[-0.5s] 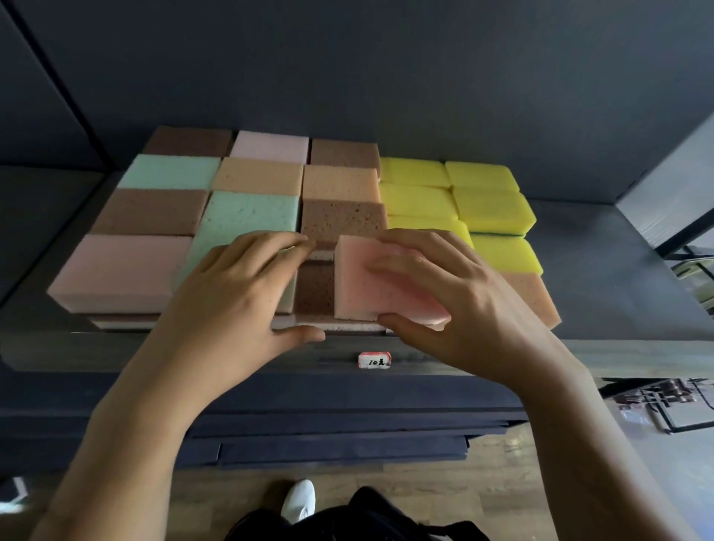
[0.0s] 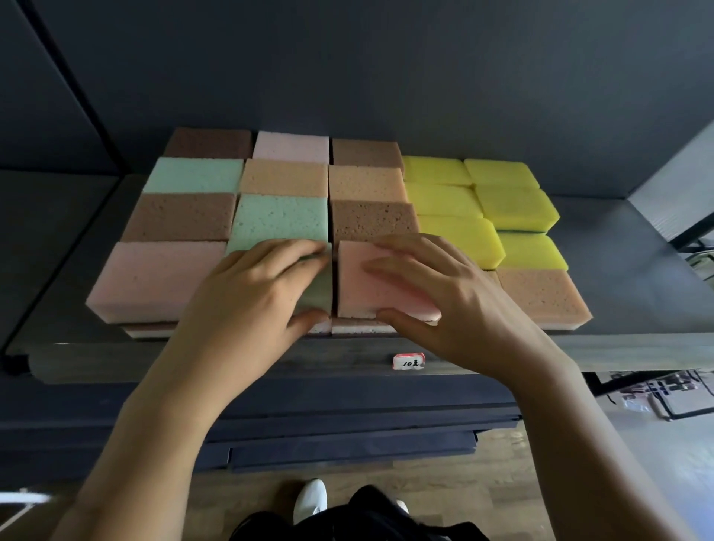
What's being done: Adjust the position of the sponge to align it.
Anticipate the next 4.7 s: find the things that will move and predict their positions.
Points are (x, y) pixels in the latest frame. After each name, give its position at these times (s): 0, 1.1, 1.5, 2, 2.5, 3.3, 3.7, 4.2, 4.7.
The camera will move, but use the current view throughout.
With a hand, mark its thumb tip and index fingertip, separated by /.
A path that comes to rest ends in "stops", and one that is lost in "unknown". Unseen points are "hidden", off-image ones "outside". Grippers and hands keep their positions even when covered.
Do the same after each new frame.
orange sponge with brown backing: hidden hidden outside outside outside outside outside outside (554, 421)
left hand: (314, 318)/(317, 258) (333, 348)/(327, 295) outside/(346, 522) outside outside outside outside outside (480, 470)/(474, 386)
right hand: (381, 306)/(373, 260) (385, 327)/(378, 278) (427, 521)/(403, 492) outside/(333, 523) outside/(347, 532) outside/(331, 538) outside/(330, 534) outside (532, 419)/(525, 357)

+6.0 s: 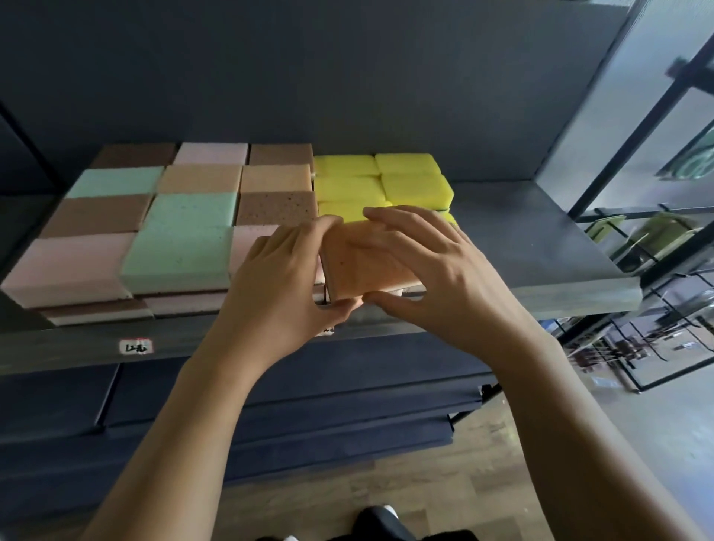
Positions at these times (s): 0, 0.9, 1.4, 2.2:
orange sponge with brown backing: (374, 261) (366, 249) (353, 247) (354, 247)
left hand: (358, 304)/(337, 220) (306, 281)/(311, 234) (301, 276)/(304, 238) (305, 285)/(304, 233)
right hand: (364, 292)/(360, 231) (368, 278)/(359, 233) (355, 274)/(346, 231) (347, 285)/(342, 228)

